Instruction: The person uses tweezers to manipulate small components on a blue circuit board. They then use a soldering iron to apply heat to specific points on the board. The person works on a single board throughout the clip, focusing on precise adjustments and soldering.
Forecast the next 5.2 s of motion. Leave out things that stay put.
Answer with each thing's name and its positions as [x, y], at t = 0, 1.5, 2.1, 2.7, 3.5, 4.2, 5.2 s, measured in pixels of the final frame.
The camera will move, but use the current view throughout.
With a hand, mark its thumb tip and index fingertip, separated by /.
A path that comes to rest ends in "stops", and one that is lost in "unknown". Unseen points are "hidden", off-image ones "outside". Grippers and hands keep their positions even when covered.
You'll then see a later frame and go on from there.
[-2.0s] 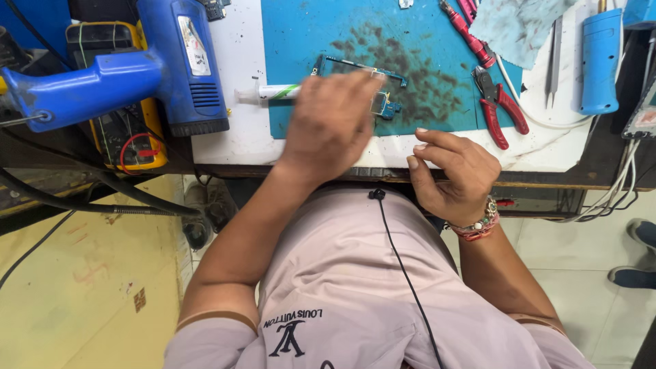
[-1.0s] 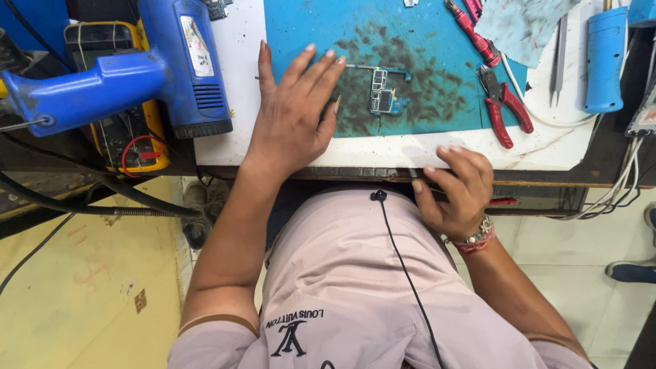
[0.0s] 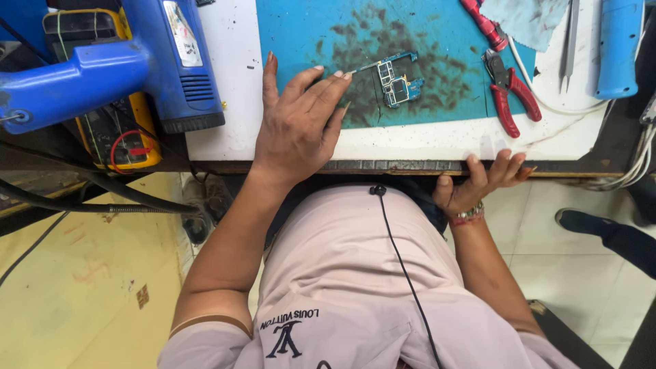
blue circuit board: [390, 79] [401, 87] [393, 88] stops
metal tweezers: [570, 44] hidden [470, 131] [381, 129] stops
left hand: [344, 109]/[347, 77] [342, 121]/[328, 112] [339, 129]/[331, 115] [334, 127]/[332, 115] stops
right hand: [444, 174]/[471, 148] [605, 62]/[608, 56] [446, 114]/[450, 112] [360, 119]/[362, 105] [358, 117]/[360, 106] stops

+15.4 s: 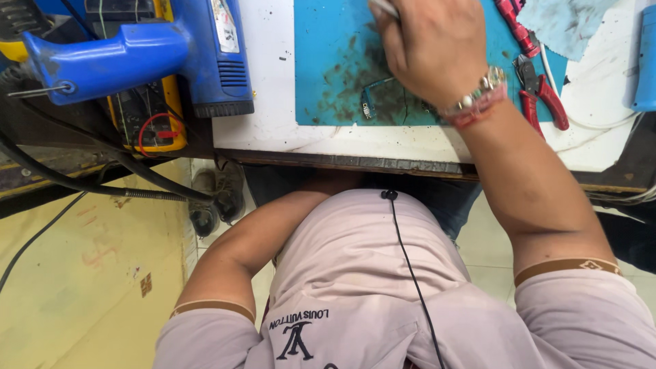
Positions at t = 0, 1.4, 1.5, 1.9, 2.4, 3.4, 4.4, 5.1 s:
blue circuit board: [381, 87] [432, 89] [428, 88] [395, 106] [396, 109] [390, 91] [380, 90] [381, 89]
metal tweezers: [385, 6] [486, 126] [485, 128] [475, 130] [468, 134] [442, 125] [440, 111] [441, 109]
left hand: [365, 156]/[364, 141] [431, 115]/[427, 48] [427, 108]/[421, 50] [408, 123]/[381, 59] [396, 128]/[390, 90] [390, 118]/[377, 65] [383, 116]/[378, 95] [385, 116]/[379, 94]
right hand: [398, 24]/[393, 23] [462, 111]/[473, 98] [462, 110]/[474, 98] [451, 114]/[463, 101] [444, 117]/[456, 104] [418, 113]/[426, 99] [415, 91]/[421, 85] [416, 88]/[422, 85]

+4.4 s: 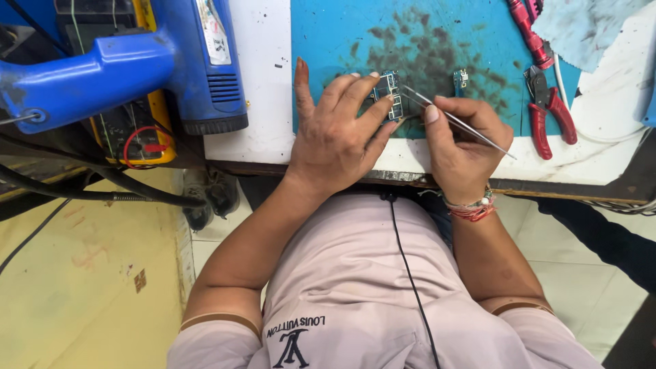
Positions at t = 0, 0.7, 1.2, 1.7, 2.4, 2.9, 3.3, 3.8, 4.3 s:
metal tweezers: [458, 123] [460, 122] [523, 204] [567, 261] [461, 121] [463, 124] [463, 124] [483, 115] hidden
right hand: [431, 99]/[438, 92] [433, 96]/[439, 92] outside/[652, 265] [558, 243]/[540, 241] [433, 99]/[440, 84] [434, 99]/[438, 93] [433, 97]/[438, 93] [466, 79]/[457, 90] unknown

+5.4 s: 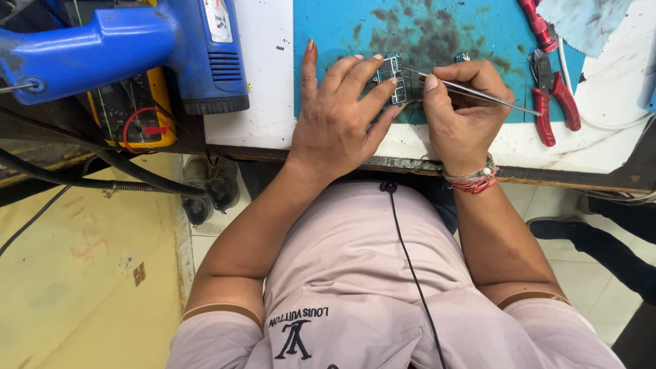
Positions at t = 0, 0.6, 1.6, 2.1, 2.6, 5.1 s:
metal tweezers: [474, 92] [466, 89] [507, 54] hidden hidden hidden
right hand: [432, 76]/[440, 77] [428, 69]/[435, 69] [455, 24]/[454, 21] unknown

